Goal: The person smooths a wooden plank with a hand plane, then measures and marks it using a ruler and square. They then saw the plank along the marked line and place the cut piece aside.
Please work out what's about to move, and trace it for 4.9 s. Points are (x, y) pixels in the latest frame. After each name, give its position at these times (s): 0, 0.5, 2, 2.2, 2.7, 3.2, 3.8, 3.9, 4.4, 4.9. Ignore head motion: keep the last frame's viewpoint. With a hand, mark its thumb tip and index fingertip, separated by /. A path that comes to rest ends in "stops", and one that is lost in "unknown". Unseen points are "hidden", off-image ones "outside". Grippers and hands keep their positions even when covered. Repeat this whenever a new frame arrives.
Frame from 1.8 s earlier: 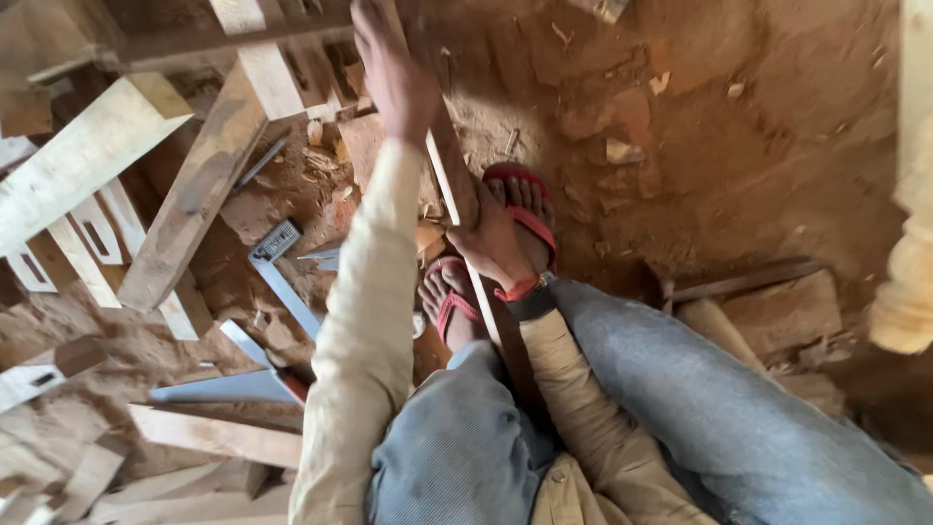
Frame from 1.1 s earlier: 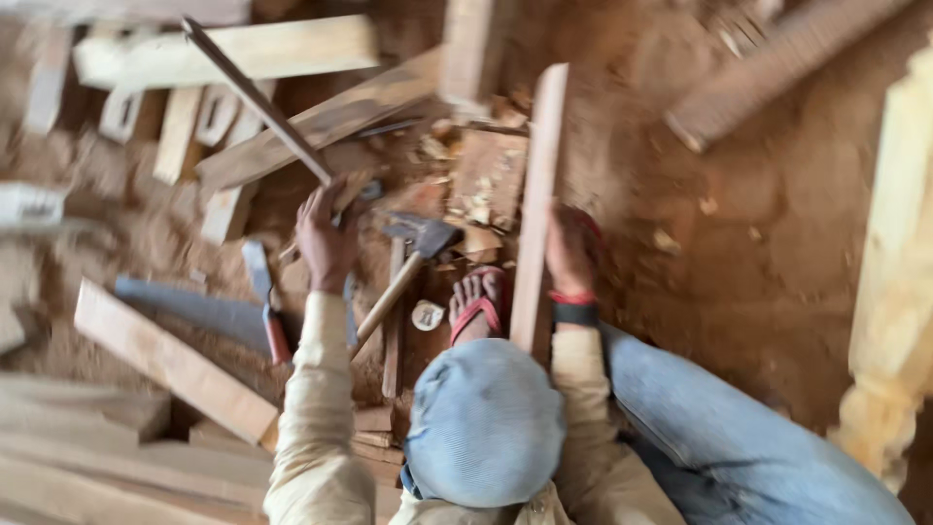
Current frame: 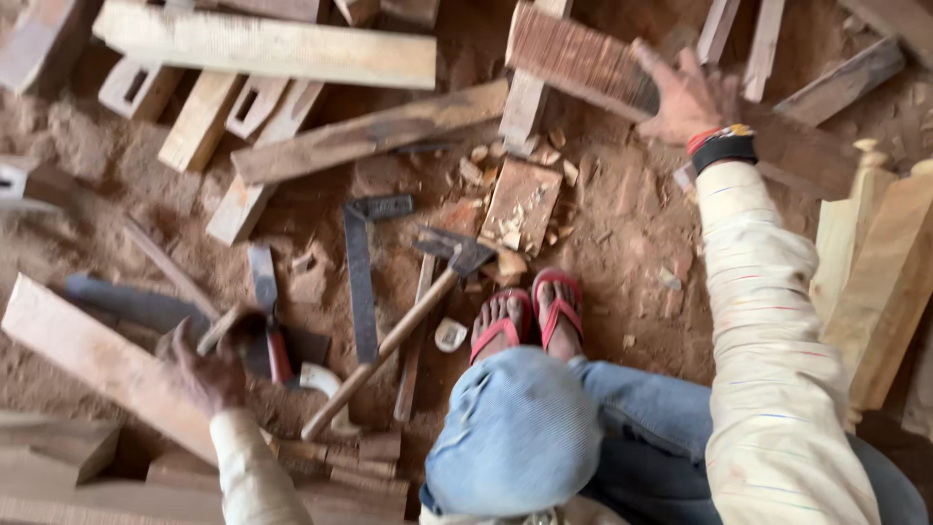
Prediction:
reddish-brown wooden plank: (663, 99) (632, 89) (612, 75) (610, 80) (621, 85) (621, 85) (639, 98) (640, 101) (640, 117) (634, 117)
wooden marking gauge: (204, 302) (195, 280) stops
hand saw with pale handle: (182, 324) (182, 324) (182, 324) (182, 324) (182, 324) (193, 352) outside (41, 325) (497, 125) (518, 134)
left hand: (228, 320)/(197, 313) (524, 160)/(487, 110) (334, 391)/(304, 376) (329, 402)/(299, 387) (313, 398)/(282, 380) (271, 421)/(238, 403) (186, 469)/(117, 469) (284, 406)/(230, 401) (506, 257)/(485, 214) (526, 271)/(501, 223)
right hand: (640, 138)/(644, 43) (617, 127)/(609, 45) (630, 139)/(616, 83) (639, 145)/(623, 94) (635, 146)/(621, 98) (595, 112)/(590, 71) (498, 91)/(538, 5) (496, 84)/(538, 0) (515, 113)/(523, 41) (512, 137)/(522, 56)

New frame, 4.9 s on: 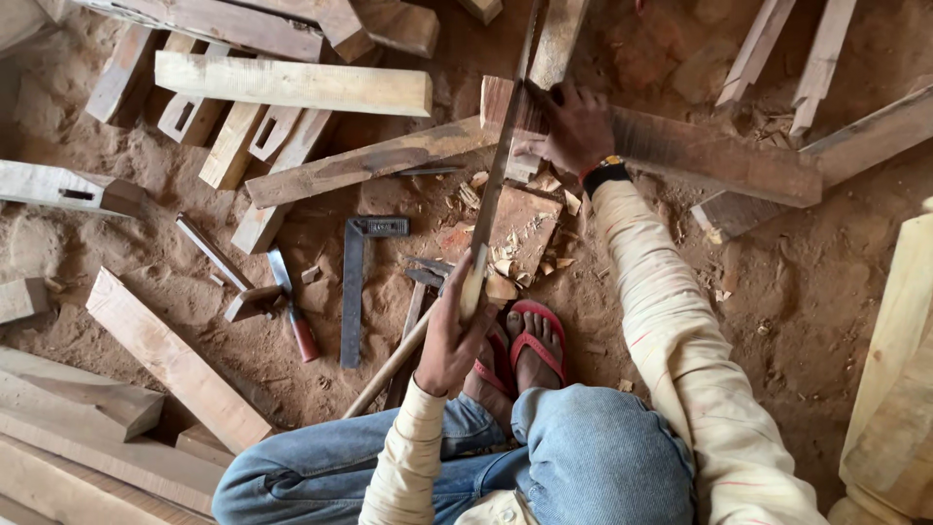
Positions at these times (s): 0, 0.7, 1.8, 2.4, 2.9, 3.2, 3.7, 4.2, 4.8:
hand saw with pale handle: (499, 168) (508, 106) (493, 155) (517, 70) (488, 226) (521, 60) (484, 229) (499, 127) (511, 86)
left hand: (490, 309)/(470, 257) (506, 218)/(478, 179) (481, 289)/(458, 246) (515, 166)/(491, 124) (478, 366)/(458, 325) (516, 163)/(496, 120) (472, 381)/(449, 340) (493, 248)/(472, 209) (508, 192)/(485, 150)
right hand: (519, 161)/(527, 81) (513, 159)/(520, 78) (515, 158)/(522, 84) (513, 157)/(521, 82) (513, 159)/(520, 82) (512, 153)/(519, 77) (511, 158)/(518, 81) (522, 139)/(516, 79) (513, 158)/(522, 82)

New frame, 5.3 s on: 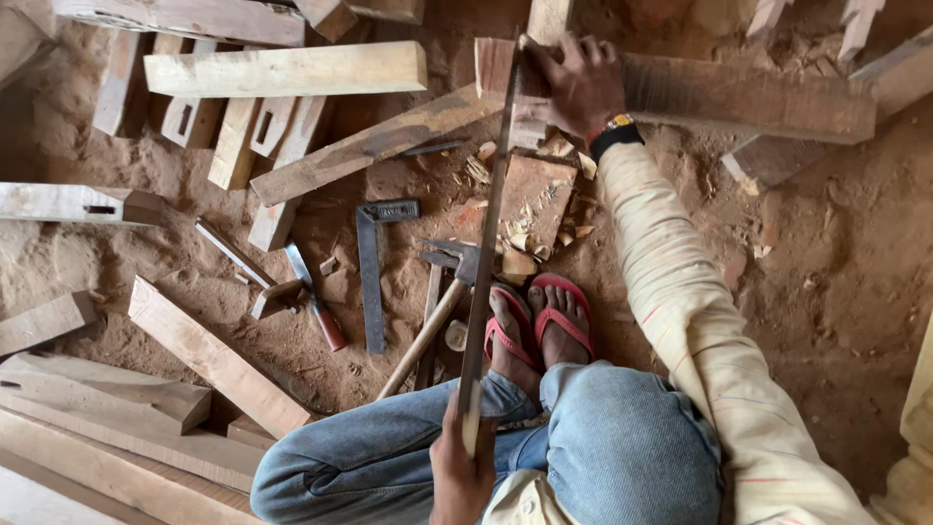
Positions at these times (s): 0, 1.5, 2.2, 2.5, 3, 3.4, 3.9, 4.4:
reddish-brown wooden plank: (675, 92) (673, 90) (674, 88) (676, 89) (675, 88) (687, 61) (689, 21) (669, 77)
hand saw with pale handle: (487, 248) (487, 223) (499, 147) (490, 229) (494, 165) (398, 298) (432, 234) (476, 177)
left hand: (490, 410)/(465, 373) (489, 389)/(464, 351) (502, 301)/(478, 260) (493, 389)/(467, 349) (499, 321)/(473, 283) (429, 458)/(398, 435) (452, 396)/(423, 368) (484, 343)/(455, 309)
right hand: (521, 118)/(527, 39) (521, 111)/(530, 34) (521, 119)/(524, 36) (523, 113)/(529, 31) (527, 114)/(528, 37) (536, 70)/(558, 14) (602, 51)/outside (533, 115)/(540, 27)

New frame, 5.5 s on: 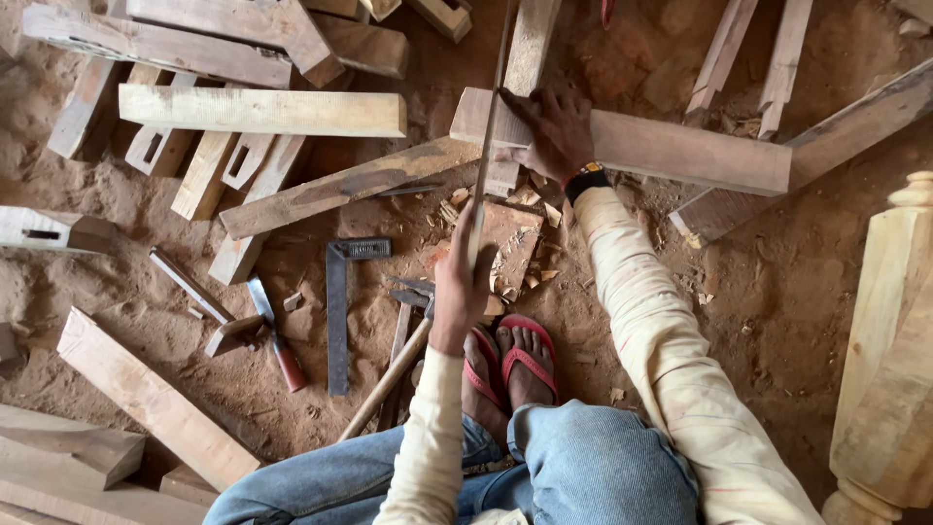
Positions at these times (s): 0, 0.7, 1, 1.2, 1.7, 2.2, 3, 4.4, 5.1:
hand saw with pale handle: (494, 102) (490, 101) (480, 166) (493, 87) (470, 247) (489, 96) (492, 91) (494, 99) (480, 197)
left hand: (491, 245)/(467, 207) (495, 229)/(470, 193) (478, 297)/(454, 261) (496, 206)/(473, 170) (463, 416)/(441, 376) (496, 208)/(471, 169) (495, 214)/(470, 175) (496, 220)/(472, 178) (478, 334)/(456, 293)

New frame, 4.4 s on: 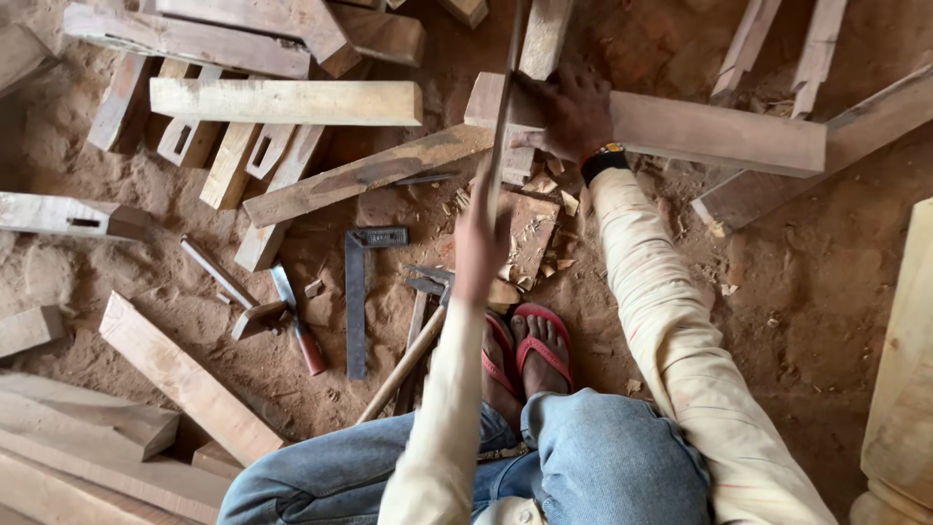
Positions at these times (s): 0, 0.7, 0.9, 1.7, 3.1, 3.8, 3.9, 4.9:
hand saw with pale handle: (509, 85) (495, 185) (516, 59) (516, 56) (489, 240) (493, 226) (493, 224) (458, 259)
left hand: (511, 208)/(487, 166) (491, 321)/(469, 280) (515, 173)/(491, 129) (516, 180)/(492, 135) (481, 393)/(462, 350) (488, 397)/(464, 358) (491, 398)/(469, 354) outside/(786, 474)
right hand: (516, 150)/(520, 71) (515, 149)/(526, 72) (516, 150)/(518, 71) (521, 147)/(524, 73) (514, 141)/(525, 63) (524, 142)/(528, 46) (523, 144)/(526, 40) (567, 73)/(540, 50)

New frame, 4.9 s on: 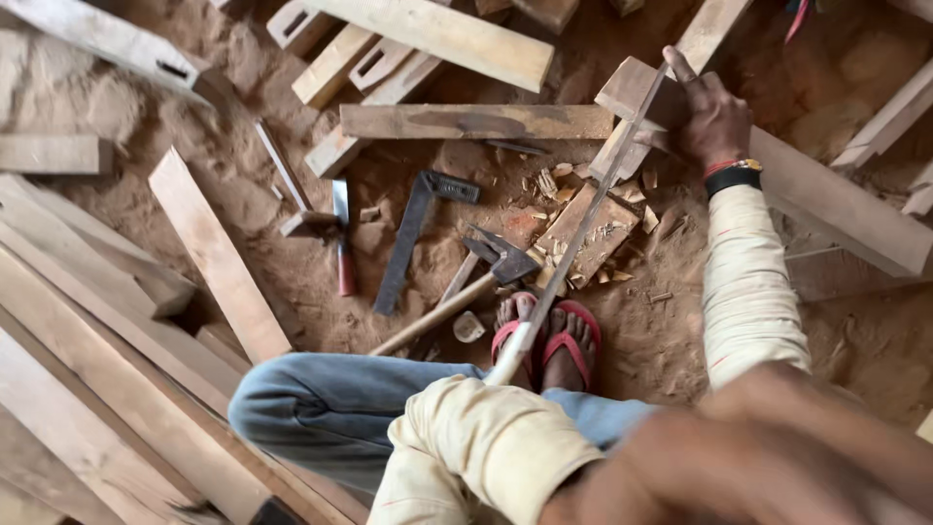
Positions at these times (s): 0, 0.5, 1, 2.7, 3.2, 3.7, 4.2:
reddish-brown wooden plank: (770, 169) (769, 163) (777, 163) (752, 165) stops
hand saw with pale handle: (583, 230) (583, 230) (583, 230) (578, 203) (690, 23) (574, 249) (647, 108)
right hand: (694, 93)/(680, 61) (718, 93)/(682, 53) (707, 94)/(663, 50) (629, 136)/(668, 77) (623, 137)/(667, 68) (639, 130)/(672, 82) (640, 133)/(676, 73)

